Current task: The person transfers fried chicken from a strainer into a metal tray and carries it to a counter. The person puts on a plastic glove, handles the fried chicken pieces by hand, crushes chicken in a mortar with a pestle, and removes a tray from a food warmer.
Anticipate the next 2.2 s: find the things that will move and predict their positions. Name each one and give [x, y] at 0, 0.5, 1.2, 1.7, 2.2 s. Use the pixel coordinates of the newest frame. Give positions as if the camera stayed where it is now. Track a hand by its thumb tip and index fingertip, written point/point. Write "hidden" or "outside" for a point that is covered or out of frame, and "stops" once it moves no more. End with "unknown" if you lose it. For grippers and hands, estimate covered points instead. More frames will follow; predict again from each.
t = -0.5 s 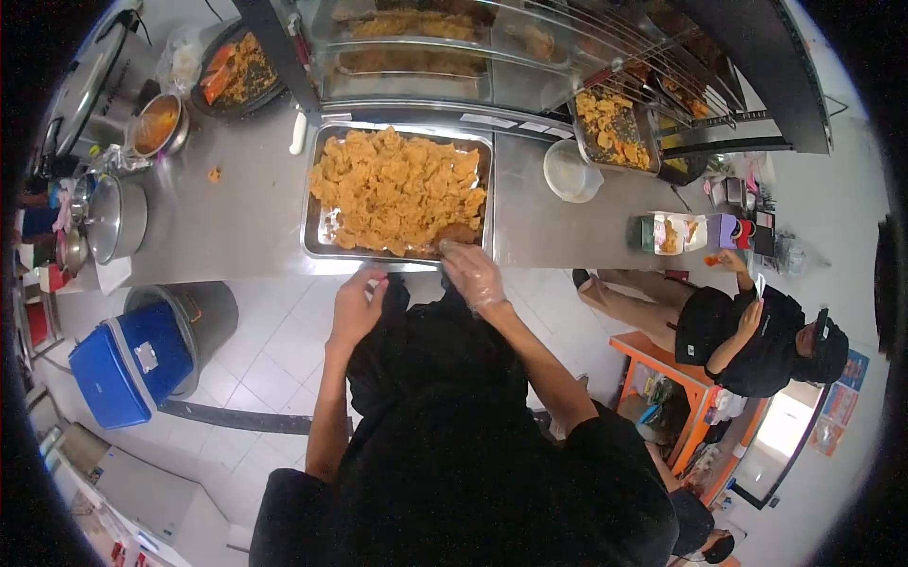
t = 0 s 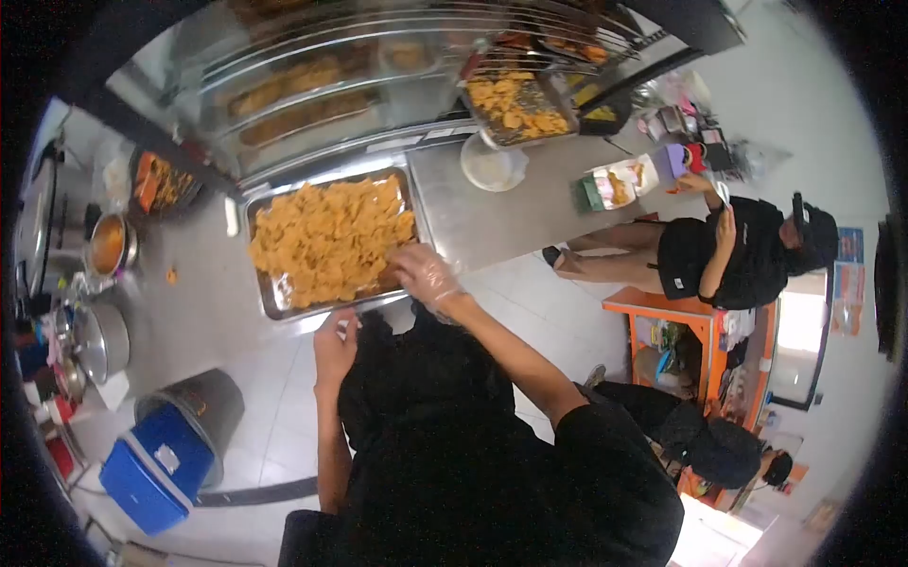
dark metal tray partly filled with fried chicken: [518, 106] [518, 106] [540, 130] [557, 147] [529, 250]
left hand: [355, 316]/[353, 311] [404, 282]/[402, 279] [502, 153]/[502, 171] [490, 180]/[494, 220] [466, 316]/[467, 351]
right hand: [401, 270]/[392, 250] [574, 126]/[576, 118] [582, 158]/[590, 168] [607, 189]/[621, 207] [611, 292]/[625, 311]

